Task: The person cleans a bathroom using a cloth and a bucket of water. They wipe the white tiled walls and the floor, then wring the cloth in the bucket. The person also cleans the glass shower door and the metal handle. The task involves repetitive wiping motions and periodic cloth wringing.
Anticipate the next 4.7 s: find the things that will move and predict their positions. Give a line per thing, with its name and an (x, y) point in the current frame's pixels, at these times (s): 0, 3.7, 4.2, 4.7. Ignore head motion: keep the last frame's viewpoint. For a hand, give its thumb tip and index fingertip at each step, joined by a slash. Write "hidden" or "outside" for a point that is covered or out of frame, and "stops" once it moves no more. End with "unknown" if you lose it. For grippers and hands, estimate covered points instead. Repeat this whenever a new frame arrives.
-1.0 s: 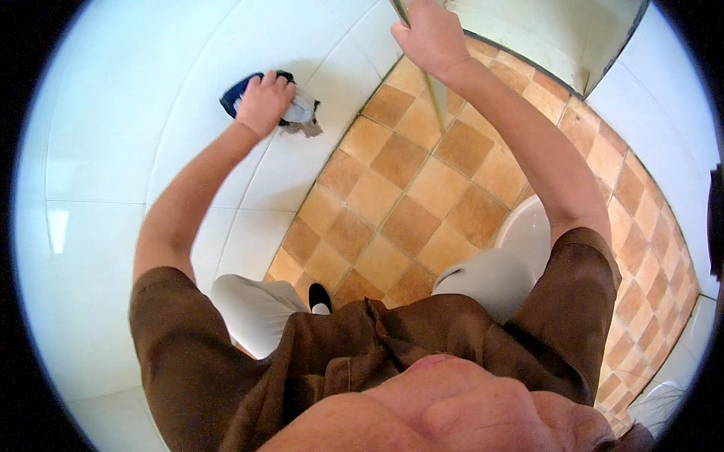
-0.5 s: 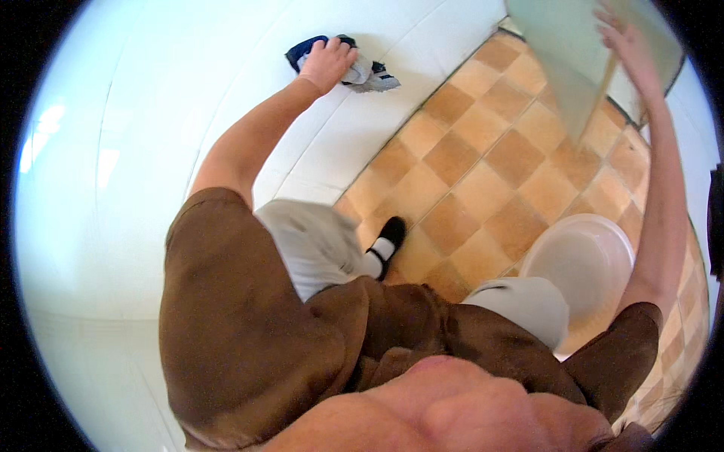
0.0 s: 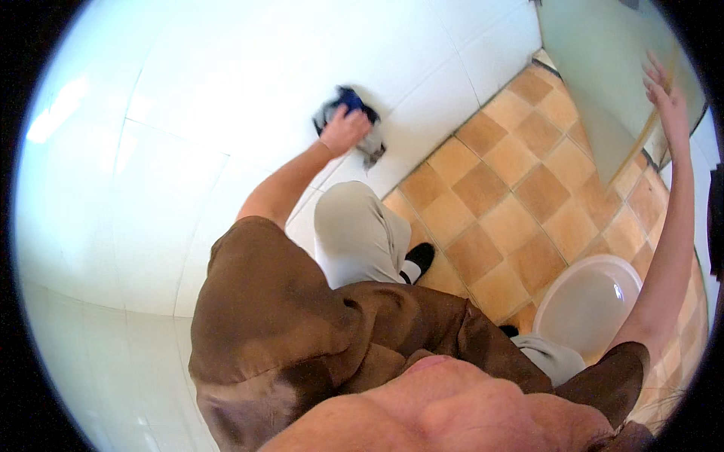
grey, navy and red cloth: (351, 122) (451, 124) (462, 115) (461, 120)
glass door with gold edge: (605, 85) hidden hidden (629, 119)
left hand: (356, 134)/(364, 127) (451, 132)/(452, 128) (463, 125)/(466, 118) (463, 136)/(464, 130)

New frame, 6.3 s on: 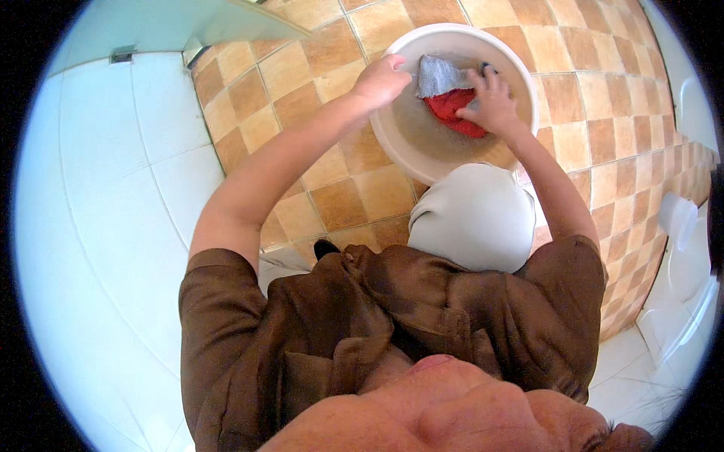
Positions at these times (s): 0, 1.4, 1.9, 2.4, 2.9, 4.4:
grey, navy and red cloth: (455, 96) (429, 65) (435, 64) (427, 98) (436, 52) (457, 44)
left hand: (403, 76)/(399, 63) (422, 14)/(454, 30) (425, 28)/(446, 34) (406, 95)/(407, 57) (434, 90)/(435, 70) (458, 67)/(442, 5)
right hand: (463, 115)/(472, 76) (431, 78)/(426, 39) (441, 24)/(439, 28) (441, 112)/(439, 96) (451, 39)/(444, 37) (466, 18)/outside

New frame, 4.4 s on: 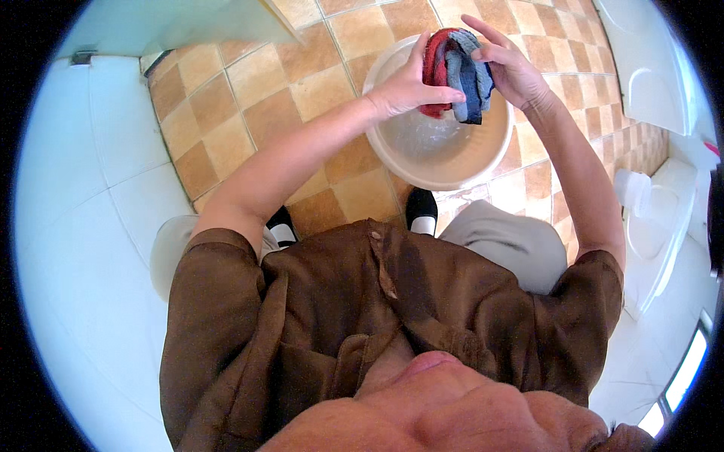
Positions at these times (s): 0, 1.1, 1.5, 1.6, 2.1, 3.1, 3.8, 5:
grey, navy and red cloth: (456, 75) (445, 111) (446, 108) (447, 111) (476, 88) (479, 86) (475, 120) (496, 110)
left hand: (461, 98)/(443, 35) (468, 105)/(474, 112) (467, 125)/(447, 107) (473, 109)/(458, 102) (493, 65)/(507, 95) (480, 49)/(507, 95) (497, 132)/(487, 118) (521, 123)/(518, 134)
right hand: (472, 54)/(460, 27) (437, 65)/(429, 65) (431, 71)/(439, 68) (437, 63)/(444, 56) (485, 23)/(445, 13) (518, 18)/(455, 7) (471, 66)/(457, 67) (491, 62)/(476, 62)

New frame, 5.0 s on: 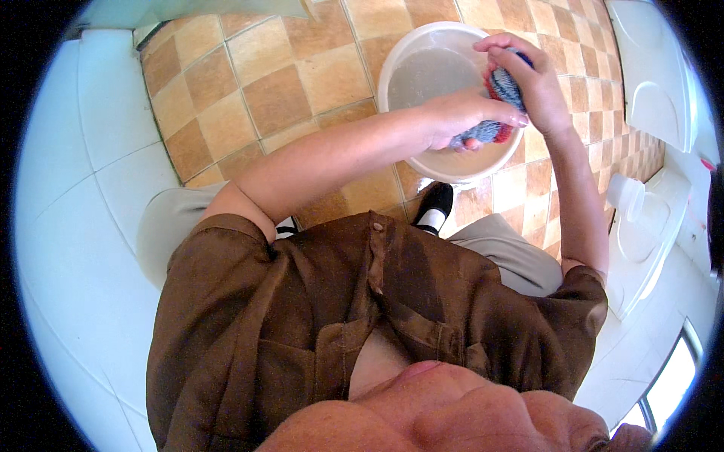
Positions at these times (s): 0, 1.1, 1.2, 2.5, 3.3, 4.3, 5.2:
grey, navy and red cloth: (498, 102) (472, 43) (471, 46) (117, 22) (173, 11) hidden hidden
glass door with gold edge: (198, 10) (198, 10) (198, 10) hidden hidden outside outside
left hand: (524, 118)/(518, 128) (500, 53)/(486, 18) (497, 56)/(483, 23) (98, 20)/(105, 17) (152, 0)/(149, 9) unknown
right hand: (498, 52)/(481, 50) (489, 19)/(470, 15) (492, 20)/(469, 16) unknown

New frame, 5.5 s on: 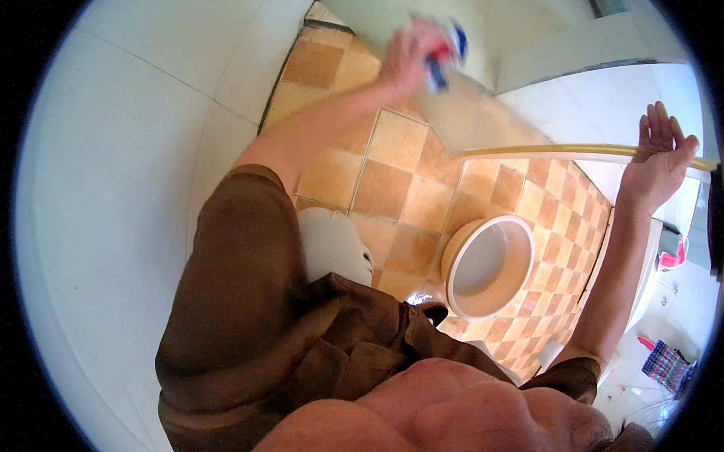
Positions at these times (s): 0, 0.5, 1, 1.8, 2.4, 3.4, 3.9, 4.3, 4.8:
grey, navy and red cloth: (441, 51) (459, 120) (482, 84) (466, 66) (563, 112) hidden hidden (493, 83) (554, 16)
glass door with gold edge: (503, 66) (509, 72) (512, 85) (520, 87) (544, 63) (648, 52) (607, 40) (602, 49) (609, 93)
left hand: (429, 52)/(433, 36) (456, 117)/(468, 111) (474, 87)/(482, 79) (457, 65)/(448, 32) (545, 95)/(581, 100) unknown
right hand: (692, 143)/(666, 113) (691, 150)/(669, 120) (692, 152)/(674, 127) (692, 156)/(669, 125) (680, 153)/(648, 102) (679, 152)/(658, 109) (680, 165)/(655, 108) (678, 163)/(652, 107) (686, 176)/(660, 115)

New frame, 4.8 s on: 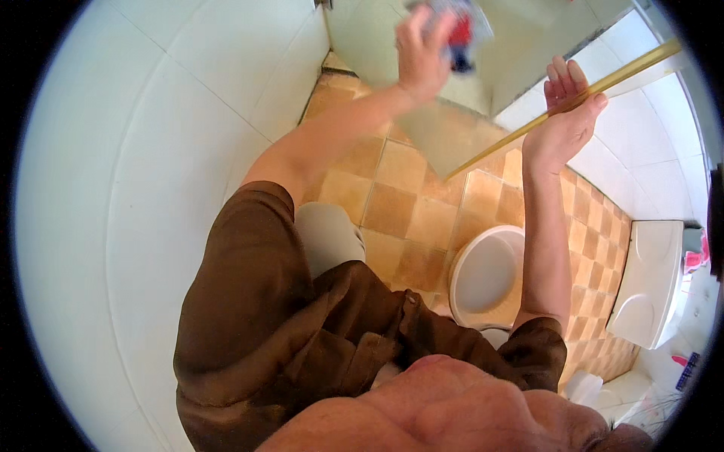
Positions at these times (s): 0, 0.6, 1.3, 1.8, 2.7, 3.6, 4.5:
grey, navy and red cloth: (459, 31) (403, 23) (444, 108) (461, 155) (407, 205) (527, 131) (322, 22)
glass door with gold edge: (481, 66) (460, 73) (454, 76) (467, 85) (458, 87) (469, 124) (408, 134)
left hand: (437, 46)/(451, 21) (389, 10)/outside (348, 7)/outside (461, 147)/(467, 144) (390, 190)/(393, 170) (527, 72)/outside (389, 129)/(325, 30)
right hand: (606, 100)/(566, 64) (614, 105)/(573, 69) (624, 113)/(582, 72) (615, 107)/(574, 70) (421, 207)/(471, 144) (567, 123)/(569, 83) (359, 58)/(391, 16)

